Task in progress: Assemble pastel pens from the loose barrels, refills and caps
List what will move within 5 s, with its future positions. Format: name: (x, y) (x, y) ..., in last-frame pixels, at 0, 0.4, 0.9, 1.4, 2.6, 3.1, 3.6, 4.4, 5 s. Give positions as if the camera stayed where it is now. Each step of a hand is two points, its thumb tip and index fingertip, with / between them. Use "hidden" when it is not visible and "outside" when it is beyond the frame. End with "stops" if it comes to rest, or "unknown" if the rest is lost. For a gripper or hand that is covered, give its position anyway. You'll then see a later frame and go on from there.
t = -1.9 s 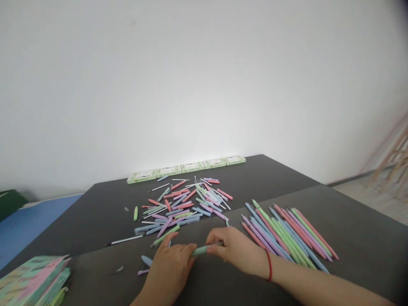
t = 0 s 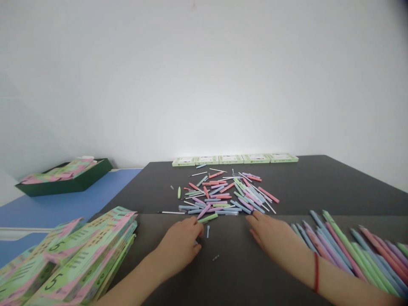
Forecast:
light green pen barrel: (208, 218) (208, 218) (211, 216) (213, 223) (224, 228) (239, 240) (232, 255) (220, 231) (218, 238)
left hand: (197, 245)/(203, 240) (206, 228)/(209, 230) (206, 217)/(207, 217) (211, 223)/(211, 223) (211, 228)/(214, 227) (225, 256)/(225, 254) (220, 256)/(228, 260) (219, 243)/(222, 246) (220, 248)/(226, 248)
right hand: (256, 227)/(251, 224) (241, 220)/(237, 209) (238, 235)/(230, 218) (244, 228)/(236, 217) (230, 233)/(223, 225) (238, 242)/(239, 243) (233, 260)/(229, 258) (249, 231)/(242, 226) (247, 218)/(243, 220)

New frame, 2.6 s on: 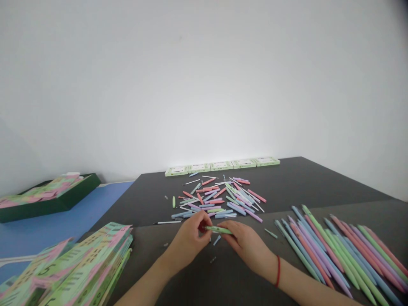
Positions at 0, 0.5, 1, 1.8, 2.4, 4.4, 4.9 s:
light green pen barrel: (219, 229) (232, 239) (226, 254) (214, 234) (215, 243) hidden hidden
left hand: (208, 232)/(210, 231) (221, 257)/(222, 256) (217, 259)/(225, 261) (216, 245)/(219, 249) (217, 251)/(222, 250) unknown
right hand: (225, 235)/(218, 228) (232, 241)/(233, 242) (229, 259)/(225, 257) (242, 231)/(236, 228) (240, 220)/(236, 222) (243, 190)/(236, 183) (238, 211)/(228, 197)

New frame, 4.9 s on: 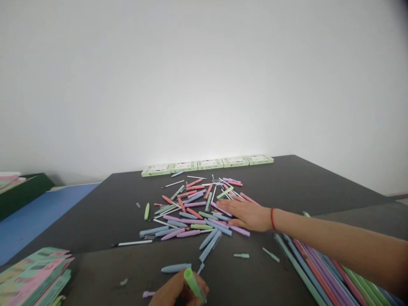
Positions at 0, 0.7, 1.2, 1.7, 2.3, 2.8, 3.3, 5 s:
light green pen barrel: hidden (199, 285) (203, 284) (205, 283) (206, 283) (207, 282) (202, 275) (204, 285)
light green tapered pen grip: (147, 212) (147, 212) (147, 212) (147, 212) (147, 212) (147, 212) (153, 209) (240, 280)
right hand: (229, 223)/(216, 204) (201, 252)/(187, 225) (182, 252)/(172, 224) (182, 245)/(176, 219) (176, 249)/(169, 223) (165, 217)/(154, 217) (157, 211)/(158, 211) (245, 285)/(238, 288)

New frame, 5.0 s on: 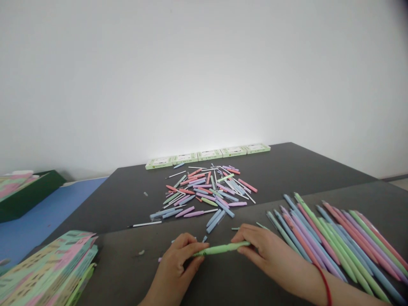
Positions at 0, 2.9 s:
right hand: (240, 249)/(234, 251) (236, 211)/(226, 202)

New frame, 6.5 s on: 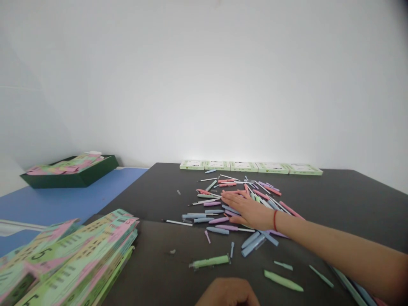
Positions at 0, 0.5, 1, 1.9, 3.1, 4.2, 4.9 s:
teal pen grip with refill: hidden outside (245, 304) (240, 289) hidden hidden hidden
small teal pen plunger: (284, 265) (284, 265) (281, 261) (260, 280) hidden hidden hidden
right hand: (228, 221)/(219, 201) (277, 241)/(260, 215) (291, 266)/(286, 261) (260, 290)/(259, 294) (220, 198)/(220, 197) (213, 189)/(212, 184) (208, 201)/(206, 196)

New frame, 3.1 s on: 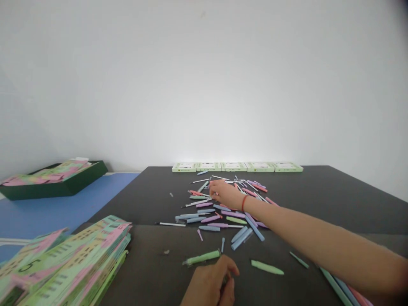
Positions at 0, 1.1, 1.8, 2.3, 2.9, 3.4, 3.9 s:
small teal pen plunger: (299, 260) (299, 260) (299, 260) (299, 260) (299, 260) (288, 268) (276, 276)
teal pen barrel: hidden hidden hidden (223, 236) (256, 293) (273, 289) (273, 289)
teal tapered pen grip: hidden hidden hidden hidden hidden outside (227, 296)
left hand: (225, 283)/(236, 277) (228, 293)/(242, 292) (231, 291)/(242, 293) (230, 296)/(241, 295) (236, 294)/(246, 288) outside outside
right hand: (211, 198)/(211, 198) (205, 190)/(203, 185) (200, 202)/(199, 197) (230, 237)/(227, 240) outside/(263, 294) (292, 259)/(280, 258) (276, 276)/(267, 277)

